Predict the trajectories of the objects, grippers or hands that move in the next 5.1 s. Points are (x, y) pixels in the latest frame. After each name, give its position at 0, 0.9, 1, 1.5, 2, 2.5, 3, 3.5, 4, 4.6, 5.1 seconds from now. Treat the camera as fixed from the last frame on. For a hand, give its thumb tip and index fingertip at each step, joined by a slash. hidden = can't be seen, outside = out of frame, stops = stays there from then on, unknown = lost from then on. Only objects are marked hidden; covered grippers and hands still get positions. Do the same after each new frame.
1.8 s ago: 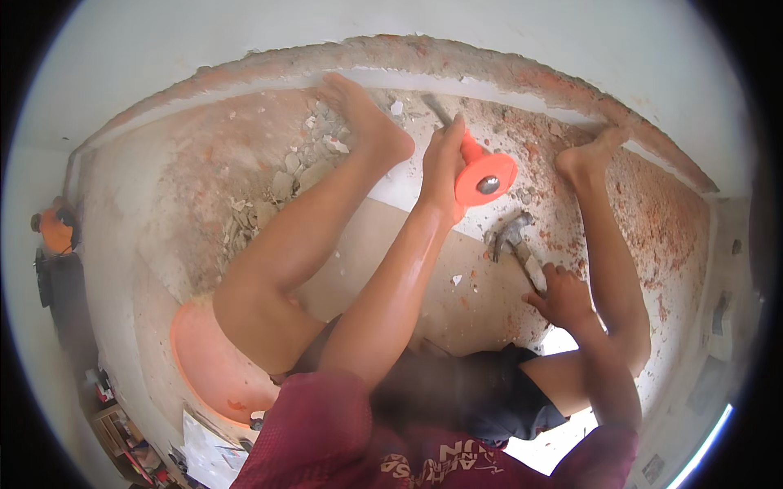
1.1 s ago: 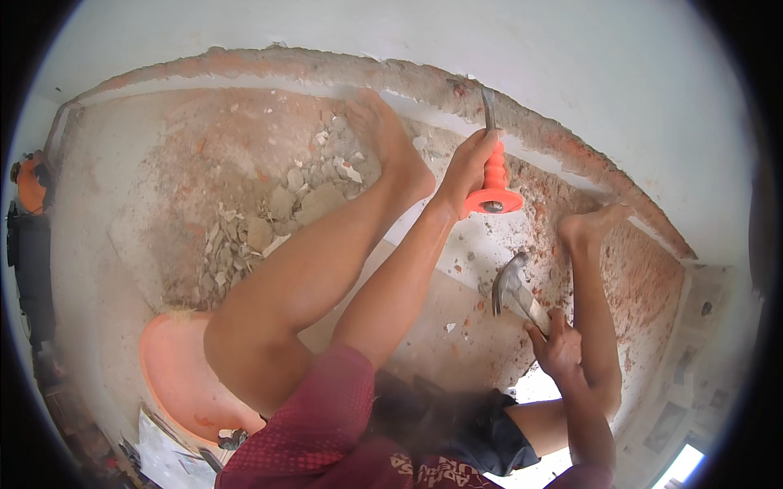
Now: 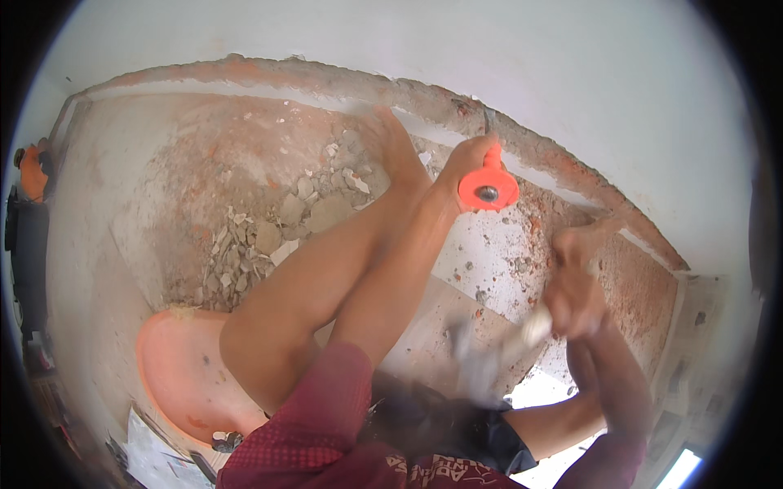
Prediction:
chisel with orange hand guard: (491, 163) (486, 169) (489, 165) (510, 178) (531, 176) (529, 165) (536, 164) (548, 151) (547, 210) (550, 168) (558, 167)
claw hammer with wooden handle: (511, 344) (515, 321) (516, 329) (510, 341) (521, 339) (564, 239) (612, 276) (588, 210) (609, 320) (643, 340) (607, 290)
left hand: (493, 135)/(505, 147) (490, 146)/(497, 156) (494, 141)/(500, 152) (512, 149)/(520, 162) (535, 153)/(536, 171) (533, 143)/(533, 155) (540, 139)/(549, 148) (379, 118)/(372, 97) (392, 125)/(372, 96) (407, 135)/(378, 90) (408, 100)/(379, 103)
right hand: (537, 296)/(559, 296) (514, 341)/(544, 327) (516, 348)/(544, 334) (517, 357)/(545, 345) (530, 355)/(557, 338) (565, 261)/(580, 259) (592, 283)/(583, 275) (584, 252)/(567, 264) (586, 341)/(577, 339) (628, 358)/(602, 327) (595, 284)/(574, 283)

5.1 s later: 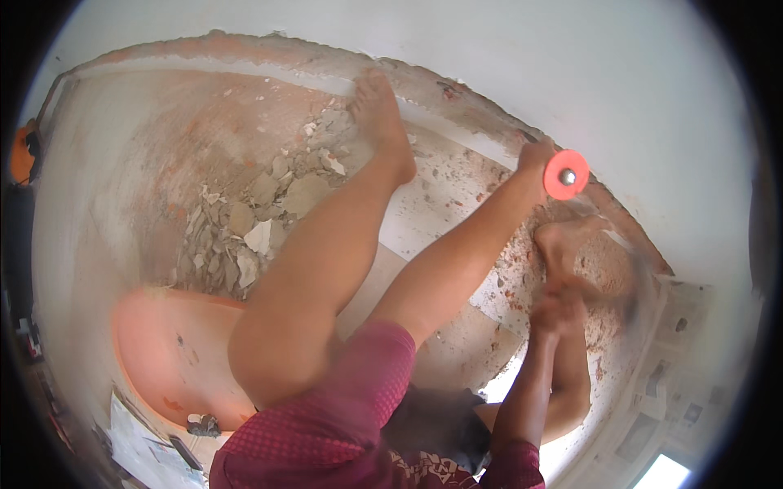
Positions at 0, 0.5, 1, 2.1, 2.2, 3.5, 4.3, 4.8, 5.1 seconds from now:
chisel with orange hand guard: (553, 163) (524, 197) (504, 180) (496, 195) (495, 192) (525, 221) (525, 217) (502, 189) (504, 198)
claw hammer with wooden handle: (596, 298) (561, 313) (517, 361) (513, 314) (512, 313) (493, 326) (485, 328) (489, 344) (482, 342)
left hand: (398, 82)/(368, 84) (454, 109)/(439, 114) (499, 156)/(506, 177) (500, 169)/(507, 177) (499, 167)/(507, 176) (539, 202)/(531, 212) (539, 201)/(532, 213) (506, 171)/(500, 191) (505, 165)/(503, 186)
right hand: (583, 291)/(561, 287) (549, 325)/(528, 331) (512, 325)/(522, 318) (506, 323)/(519, 316) (503, 324)/(519, 317) (493, 341)/(521, 336) (482, 346)/(507, 337) (494, 354)/(525, 340) (497, 348)/(528, 337)

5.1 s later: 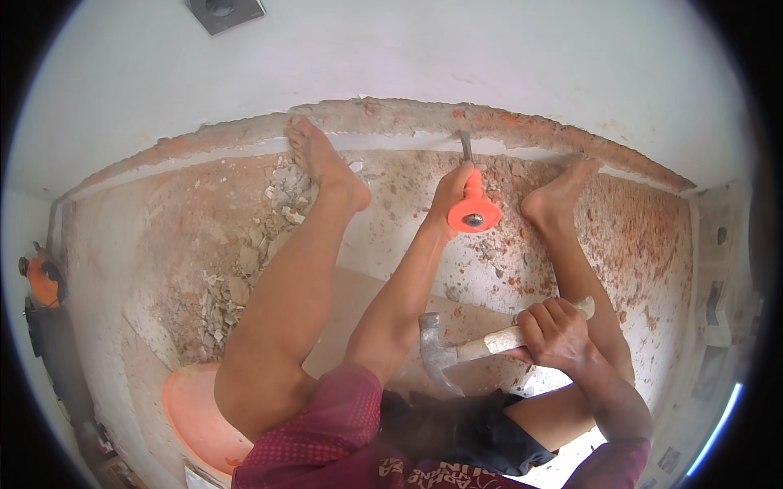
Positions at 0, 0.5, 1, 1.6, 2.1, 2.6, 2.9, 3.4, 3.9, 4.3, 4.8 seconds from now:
chisel with orange hand guard: (471, 187) (464, 185) (464, 175) (481, 173) (500, 153) (512, 121) (507, 121) (497, 118) (516, 162) (526, 242) (442, 239)
claw hammer with wooden handle: (483, 346) (505, 280) (493, 316) (493, 334) (565, 314) (558, 199) (631, 290) (583, 179) (638, 257) (670, 351) (562, 395)
left hand: (459, 154)/(466, 176) (454, 150)/(466, 167) (466, 163)/(481, 174) (478, 154)/(477, 179) (495, 139)/(490, 158) (348, 141)/(297, 127) (339, 136)/(285, 130) (323, 136)/(289, 130) (323, 197)/(299, 142) (323, 183)/(289, 137) (441, 215)/(449, 223)
right hand: (502, 347)/(535, 327) (516, 293)/(543, 281) (509, 307)/(539, 286) (511, 345)/(543, 321) (572, 333)/(583, 312) (535, 226)/(534, 237) (580, 227)/(583, 224) (571, 200)/(566, 218) (620, 284)/(601, 300) (654, 373)/(644, 381) (555, 407)/(548, 417)

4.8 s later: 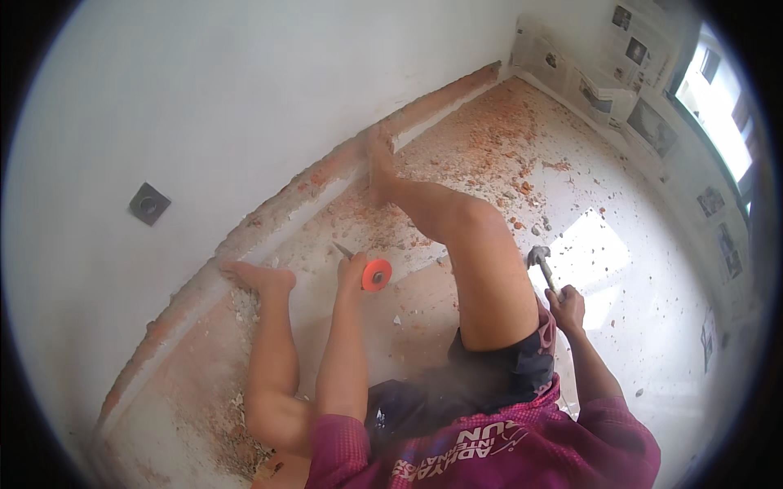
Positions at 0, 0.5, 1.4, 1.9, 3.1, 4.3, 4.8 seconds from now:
chisel with orange hand guard: (362, 265) (365, 299) (388, 308) (388, 308) (388, 308) (395, 306) (364, 264)
claw hammer with wooden handle: (547, 274) (537, 297) hidden hidden hidden (522, 270) (522, 270)
left hand: (350, 253)/(362, 254) (386, 308)/(364, 296) (333, 313)/(311, 305) (390, 469)/(368, 483) (198, 296)/(210, 298) (259, 245)/(230, 266) (323, 288)/(301, 287)
right hand: (549, 285)/(559, 298) (541, 311)/(552, 305) (455, 236)/(466, 224) (411, 221)/(419, 203) (272, 448)/(283, 406) (414, 342)/(400, 332) (367, 276)/(352, 262)

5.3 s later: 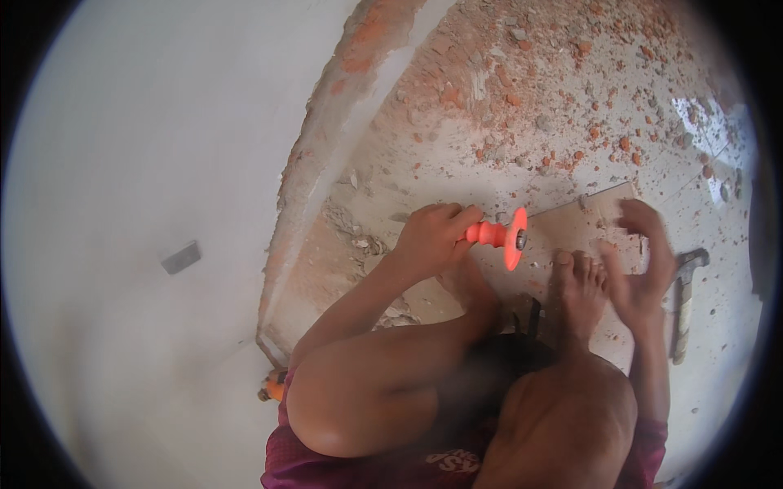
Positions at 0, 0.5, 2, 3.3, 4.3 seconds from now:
chisel with orange hand guard: (475, 232) (457, 169) (412, 91) (406, 71) (403, 81)
claw hammer with wooden handle: (685, 297) (679, 301) (671, 287) (592, 249) (667, 323)
left hand: (470, 240)/(472, 223) (446, 173)/(453, 161) (416, 104)/(417, 95) (423, 78)/(411, 74) (412, 86)/(404, 82)
right hand: (607, 244)/(627, 206) (609, 282)/(617, 278) (683, 277)/(665, 254) (569, 236)/(557, 222) (685, 317)/(673, 287)

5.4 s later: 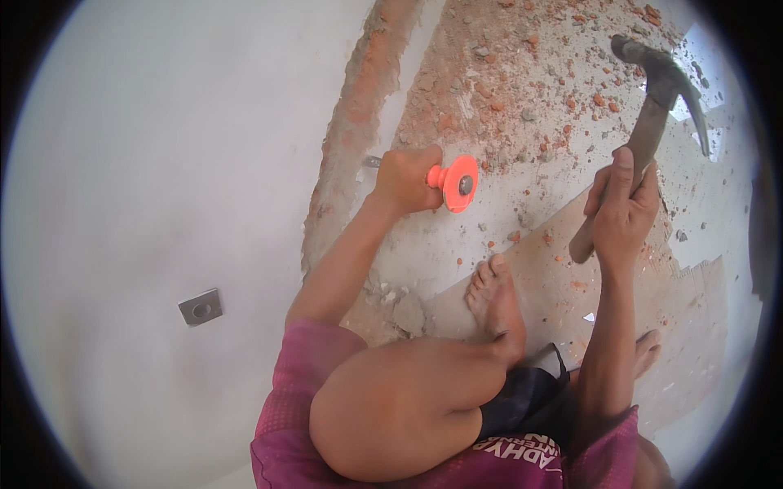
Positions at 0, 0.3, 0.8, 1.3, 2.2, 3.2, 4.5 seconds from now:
chisel with orange hand guard: (432, 176) (431, 139) (417, 135) (424, 119) (420, 110) (403, 105) (402, 106)
claw hammer with wooden handle: (648, 128) (651, 148) (629, 137) (641, 163) (558, 163) (615, 150) (540, 156)
left hand: (447, 179)/(433, 171) (450, 137)/(433, 133) (434, 137)/(418, 128) (437, 124)/(428, 113) (430, 111)/(422, 104) (415, 109)/(410, 99) (426, 109)/(413, 101)
right hand: (627, 144)/(610, 158) (639, 154)/(616, 168) (615, 146)/(594, 165) (636, 165)/(610, 174) (553, 171)/(527, 202) (607, 163)/(582, 190) (572, 194)/(547, 193)

